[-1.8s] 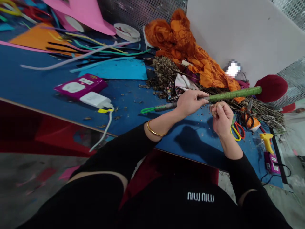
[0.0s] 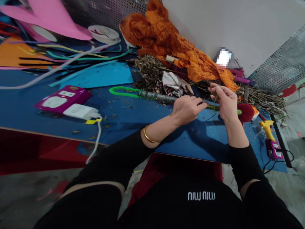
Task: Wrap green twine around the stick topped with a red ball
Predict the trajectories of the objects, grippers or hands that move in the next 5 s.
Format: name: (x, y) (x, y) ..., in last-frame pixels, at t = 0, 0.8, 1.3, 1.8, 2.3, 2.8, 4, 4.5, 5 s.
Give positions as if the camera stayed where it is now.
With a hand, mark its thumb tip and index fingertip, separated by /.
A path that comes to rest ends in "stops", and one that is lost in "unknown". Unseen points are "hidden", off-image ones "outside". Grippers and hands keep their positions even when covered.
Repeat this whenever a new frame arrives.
stick topped with a red ball: (200, 105) (187, 94) (199, 93) (202, 91) (204, 98) (201, 99) (200, 101) (185, 88) (196, 93)
green twine: (215, 101) (227, 90) (207, 100) (206, 98) (207, 105) (209, 93) (213, 93) (241, 88) (230, 95)
left hand: (203, 105)/(205, 105) (185, 95)/(187, 91) (195, 97)/(198, 90) (199, 96)/(200, 92) (201, 102)/(203, 96) (199, 102)/(202, 97) (198, 103)/(203, 99) (186, 90)/(190, 84) (193, 97)/(195, 90)
right hand: (216, 85)/(215, 90) (262, 88)/(268, 90) (206, 95)/(205, 93) (211, 99)/(205, 108) (213, 93)/(211, 107) (213, 93)/(206, 99) (212, 88)/(209, 96) (254, 88)/(254, 93) (239, 90)/(238, 93)

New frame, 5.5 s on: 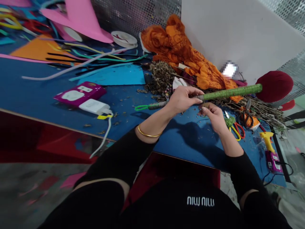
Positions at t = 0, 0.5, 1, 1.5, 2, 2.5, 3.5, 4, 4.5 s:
stick topped with a red ball: (205, 97) (207, 101) (207, 102) (205, 105) (204, 111) (203, 112) (198, 102) (205, 100) (208, 97)
green twine: (204, 108) (214, 106) (214, 112) (215, 104) (218, 104) (219, 107) (234, 100) (222, 105) (215, 104)
left hand: (200, 101)/(203, 95) (203, 104)/(205, 99) (203, 106)/(207, 101) (203, 107)/(206, 103) (203, 113)/(205, 110) (207, 113)/(214, 113) (196, 103)/(200, 99) (202, 103)/(204, 98) (204, 102)/(206, 97)
right hand: (200, 107)/(200, 109) (224, 103)/(217, 112) (221, 104)/(218, 115) (223, 100)/(217, 110) (225, 93)/(219, 97) (224, 93)/(219, 97) (262, 100)/(261, 100) (220, 101)/(218, 103) (218, 106)/(212, 112)

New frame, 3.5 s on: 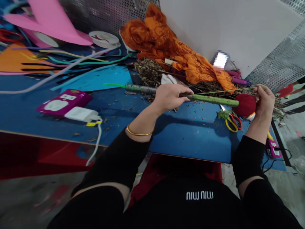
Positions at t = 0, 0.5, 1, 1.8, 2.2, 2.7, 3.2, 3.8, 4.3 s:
stick topped with a red ball: (190, 97) (196, 94) (199, 91) (200, 99) (199, 104) (197, 108) (196, 107) (189, 94) (195, 89)
green twine: (229, 91) (215, 97) (204, 97) (205, 100) (209, 94) (211, 97) (211, 99) (239, 92) (229, 96)
left hand: (188, 98)/(192, 93) (193, 98)/(196, 92) (195, 97)/(197, 91) (197, 102)/(200, 98) (198, 107)/(201, 102) (200, 108)/(205, 104) (200, 109)/(204, 108) (187, 96)/(192, 91) (191, 94)/(193, 89)
right hand: (257, 87)/(256, 88) (212, 93)/(212, 96) (207, 98)/(202, 105) (211, 91)/(209, 103) (213, 87)/(207, 91) (212, 85)/(208, 90) (210, 88)/(210, 94) (251, 90)/(253, 94) (237, 91)/(239, 90)

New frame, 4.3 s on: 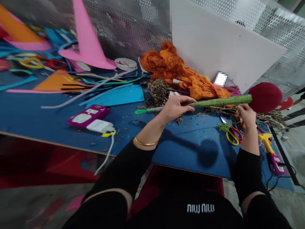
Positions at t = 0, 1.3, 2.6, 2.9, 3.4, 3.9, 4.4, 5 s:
stick topped with a red ball: (197, 104) (212, 94) (214, 103) (212, 102) (189, 83) (202, 85) (208, 87) (213, 93)
green twine: (229, 109) (218, 96) (226, 87) (225, 87) (246, 92) (233, 98) (216, 92) (218, 93)
left hand: (194, 109)/(196, 104) (210, 96)/(213, 93) (210, 103)/(214, 101) (211, 101)/(214, 103) (191, 83)/(194, 83) (200, 87)/(202, 84) (207, 90)/(208, 86) (209, 95)/(212, 92)
right hand: (237, 104)/(239, 104) (223, 95)/(216, 105) (227, 86)/(221, 92) (225, 86)/(220, 92) (260, 89)/(258, 91) (237, 92)/(236, 95) (213, 94)/(209, 100) (224, 90)/(218, 100)

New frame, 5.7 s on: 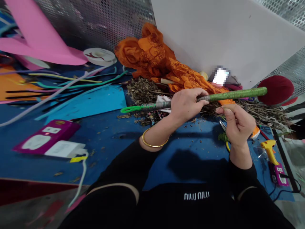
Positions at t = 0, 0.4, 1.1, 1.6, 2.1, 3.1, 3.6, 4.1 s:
stick topped with a red ball: (208, 99) (208, 104) (207, 107) (188, 90) (195, 91) (211, 100) (211, 102) (208, 104)
green twine: (221, 107) (223, 101) (223, 98) (249, 95) (236, 101) (216, 106) (220, 109) (224, 102)
left hand: (206, 101)/(207, 98) (206, 106)/(209, 102) (210, 108)/(212, 108) (190, 93)/(195, 91) (191, 94)/(195, 89) (208, 103)/(212, 98) (209, 105)/(212, 101) (208, 106)/(209, 102)
right hand: (226, 110)/(217, 113) (229, 104)/(220, 107) (225, 99)/(219, 106) (275, 98)/(272, 102) (251, 95)/(248, 97) (228, 103)/(218, 114) (228, 102)/(222, 112) (228, 101)/(219, 103)

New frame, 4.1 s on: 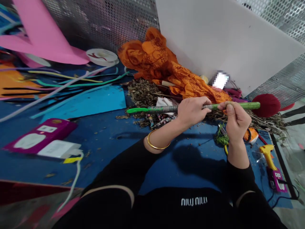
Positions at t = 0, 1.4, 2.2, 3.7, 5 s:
stick topped with a red ball: (208, 107) (204, 105) (190, 96) (212, 103) (208, 108)
green twine: (224, 106) (227, 104) hidden (221, 112) (223, 105)
left hand: (207, 109)/(209, 105) (207, 106)/(209, 105) (188, 98)/(191, 95) (210, 107)/(213, 101) (206, 110)/(210, 106)
right hand: (228, 105)/(219, 107) (231, 99)/(225, 104) (244, 104)/(248, 105) (230, 105)/(225, 117) (228, 106)/(222, 113)

